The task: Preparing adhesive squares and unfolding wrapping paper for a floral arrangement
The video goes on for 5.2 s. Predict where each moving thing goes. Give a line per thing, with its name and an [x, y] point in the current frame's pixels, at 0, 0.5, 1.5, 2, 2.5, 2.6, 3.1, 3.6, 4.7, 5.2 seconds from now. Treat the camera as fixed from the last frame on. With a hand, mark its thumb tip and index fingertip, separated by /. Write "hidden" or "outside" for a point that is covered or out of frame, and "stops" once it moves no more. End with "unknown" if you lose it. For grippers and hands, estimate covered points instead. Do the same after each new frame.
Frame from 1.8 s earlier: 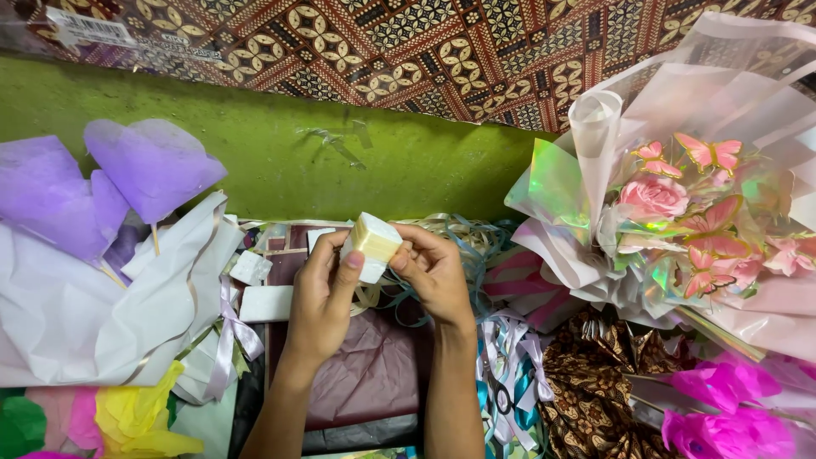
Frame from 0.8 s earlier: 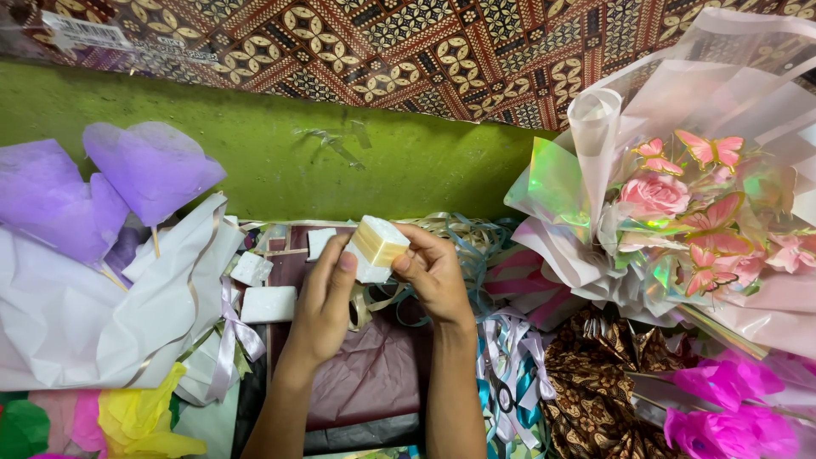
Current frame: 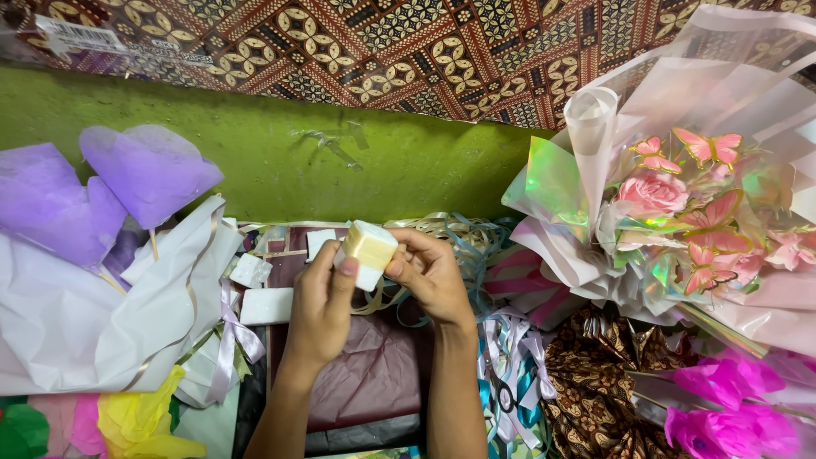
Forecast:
white foam block wound with cream ribbon: [367, 254] [376, 253] [357, 236] [346, 231] [370, 247] [377, 252] [384, 250] [359, 234] [389, 254] [381, 262]
cream satin ribbon: [381, 258] [390, 260] [379, 249] [372, 252] [382, 259] [387, 262] [396, 263] [387, 263] [400, 267] [393, 271]
left hand: [351, 261]/[364, 272] [353, 263]/[376, 255] [361, 255]/[336, 246] [354, 249]/[320, 244] [336, 250]/[359, 273] [341, 250]/[366, 272] [391, 279]/[365, 252] [371, 258]/[331, 248] [376, 271]/[369, 257] [345, 259]/[362, 288]
right hand: [386, 260]/[375, 230] [397, 259]/[379, 233] [386, 256]/[382, 231] [385, 261]/[384, 265] [385, 258]/[390, 260] [384, 271]/[375, 246] [392, 261]/[378, 229] [396, 273]/[404, 286] [398, 268]/[387, 235] [398, 276]/[383, 247]

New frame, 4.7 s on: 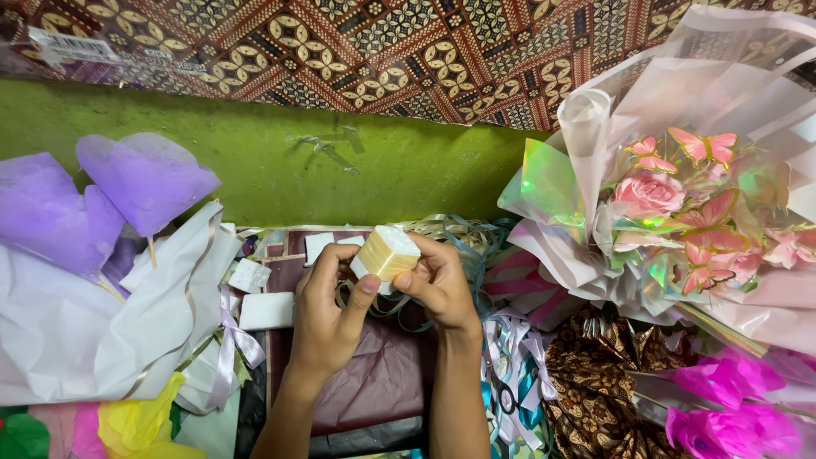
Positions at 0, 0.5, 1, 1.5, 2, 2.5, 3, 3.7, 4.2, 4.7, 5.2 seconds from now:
white foam block wound with cream ribbon: [385, 256] [378, 264] [355, 236] [377, 252] [386, 256] [381, 259] [375, 240] [383, 245] [369, 237] stops
cream satin ribbon: [396, 269] [390, 273] [389, 263] [388, 262] [398, 266] [391, 272] [388, 257] [394, 260] [387, 260] [385, 261] [385, 253]
left hand: [372, 274]/[366, 260] [341, 263]/[359, 291] [358, 265]/[327, 242] [347, 267]/[366, 273] [386, 286]/[365, 253] [352, 266]/[371, 279] [368, 268]/[352, 248] [377, 274]/[355, 245] [369, 264]/[341, 236] [370, 262]/[342, 236] [359, 266]/[350, 244]
right hand: [395, 270]/[384, 237] [395, 279]/[380, 249] [405, 269]/[412, 283] [394, 269]/[389, 263] [402, 271]/[389, 234] [393, 283]/[376, 237] [392, 266]/[382, 236] [394, 270]/[384, 237] [395, 263]/[401, 275] [392, 266]/[397, 280] [390, 259]/[398, 266]

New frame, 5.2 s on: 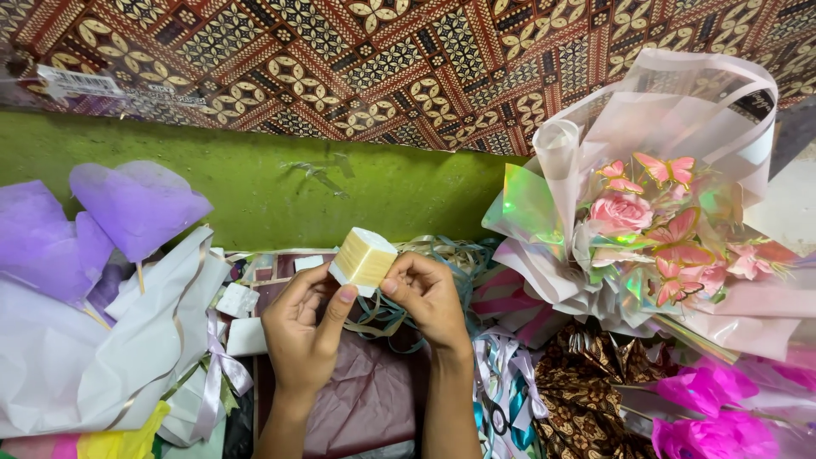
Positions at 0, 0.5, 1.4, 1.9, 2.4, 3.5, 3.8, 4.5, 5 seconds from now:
white foam block wound with cream ribbon: [363, 260] [383, 273] [365, 270] [375, 275] [364, 265] [361, 271] [356, 264] [366, 269] [375, 277]
cream satin ribbon: [376, 274] [393, 284] [379, 285] [387, 285] [376, 278] [375, 283] [375, 286] [377, 278] [384, 286]
left hand: [352, 288]/[342, 266] [374, 301]/[369, 281] [354, 297]/[355, 277] [357, 294]/[373, 280] [372, 295]/[347, 260] [360, 296]/[349, 275] [357, 289]/[342, 269] [354, 290]/[362, 270] [351, 289]/[361, 270]
right hand: [381, 280]/[390, 287] [400, 292]/[381, 272] [384, 291]/[390, 298] [393, 291]/[378, 254] [384, 279]/[379, 265] [381, 288]/[389, 296] [385, 291]/[393, 301] [382, 281]/[393, 291] [391, 293]/[368, 260]

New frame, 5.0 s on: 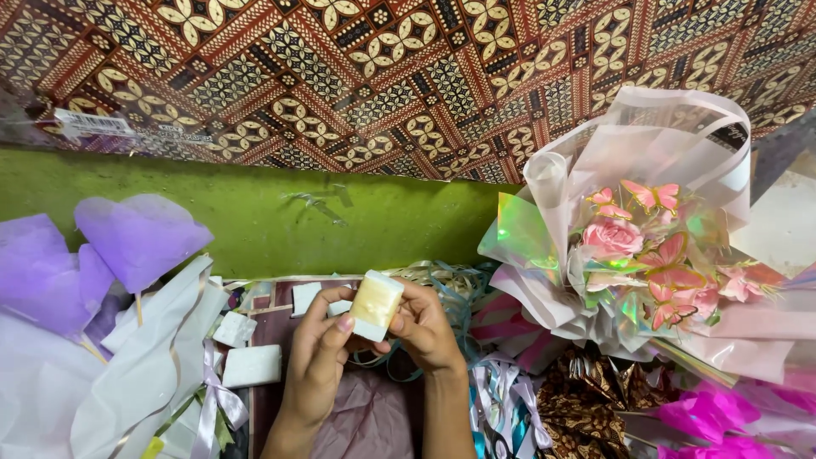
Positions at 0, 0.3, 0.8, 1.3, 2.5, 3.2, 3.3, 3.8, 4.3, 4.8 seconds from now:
white foam block wound with cream ribbon: [375, 305] [372, 302] [352, 289] [372, 301] [368, 293] [352, 284] [351, 285] [360, 291] [371, 300] [380, 296]
left hand: [351, 318]/[360, 298] [366, 320]/[358, 297] [345, 315]/[327, 291] [344, 311]/[369, 296] [370, 324]/[349, 295] [355, 314]/[326, 285] [356, 315]/[326, 284] [355, 321]/[344, 304] [348, 316]/[368, 303] [375, 329]/[353, 281]
right hand: [391, 322]/[367, 288] [384, 319]/[373, 285] [394, 316]/[401, 325] [388, 319]/[385, 302] [383, 313]/[372, 285] [385, 321]/[392, 333] [385, 320]/[392, 332] [378, 315]/[382, 323] [379, 325]/[379, 280] [388, 317]/[376, 275]

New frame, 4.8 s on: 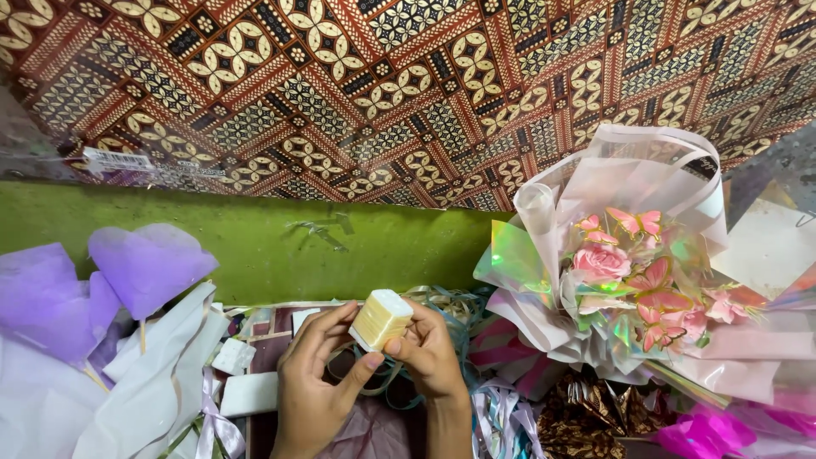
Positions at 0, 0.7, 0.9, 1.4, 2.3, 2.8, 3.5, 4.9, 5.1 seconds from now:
white foam block wound with cream ribbon: [380, 320] [363, 308] [356, 306] [356, 308] [370, 322] [353, 313] [375, 321] [376, 322] [366, 317]
left hand: [375, 352]/[354, 306] [364, 337]/[341, 298] [359, 335]/[334, 298] [358, 340]/[334, 301] [342, 334]/[364, 314] [345, 337]/[340, 307] [350, 332]/[370, 310] [375, 353]/[354, 309] [367, 349]/[343, 308]
right hand: [387, 341]/[375, 300] [391, 334]/[397, 342] [384, 336]/[393, 347] [380, 339]/[390, 351] [381, 342]/[367, 312] [379, 334]/[387, 343] [387, 339]/[372, 308] [395, 338]/[374, 299] [386, 332]/[390, 324]

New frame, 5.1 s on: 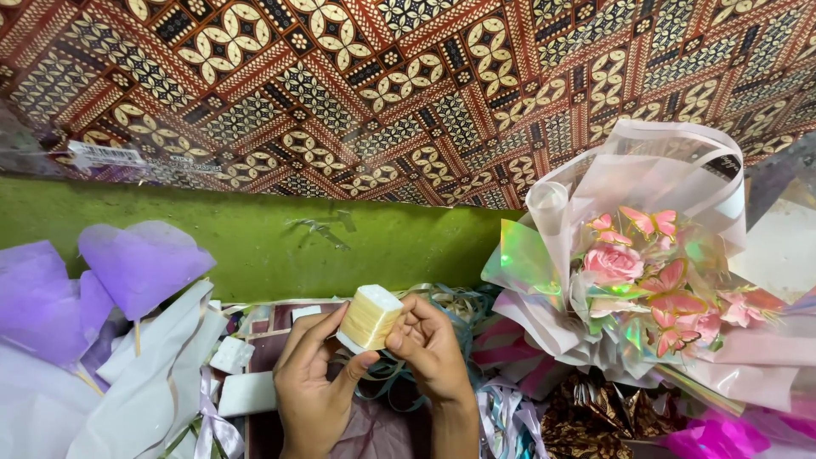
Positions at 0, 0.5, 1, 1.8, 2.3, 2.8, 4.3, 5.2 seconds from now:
white foam block wound with cream ribbon: [369, 319] [360, 316] [363, 319] [383, 324] [370, 312] [357, 306] [358, 319] [360, 316]
cream satin ribbon: [381, 331] [382, 351] [378, 344] [390, 338] [379, 327] [371, 332] stops
left hand: [370, 353]/[345, 309] [366, 349]/[336, 305] [346, 348]/[341, 311] [356, 338]/[363, 321] [369, 342]/[350, 304] [350, 336]/[352, 310] [341, 334]/[346, 299] [350, 338]/[348, 310]
right hand: [389, 335]/[394, 326] [395, 361]/[404, 368] [386, 346]/[392, 355] [399, 343]/[379, 308] [383, 330]/[383, 319] [380, 336]/[386, 342] [376, 340]/[368, 307] [380, 341]/[368, 312]

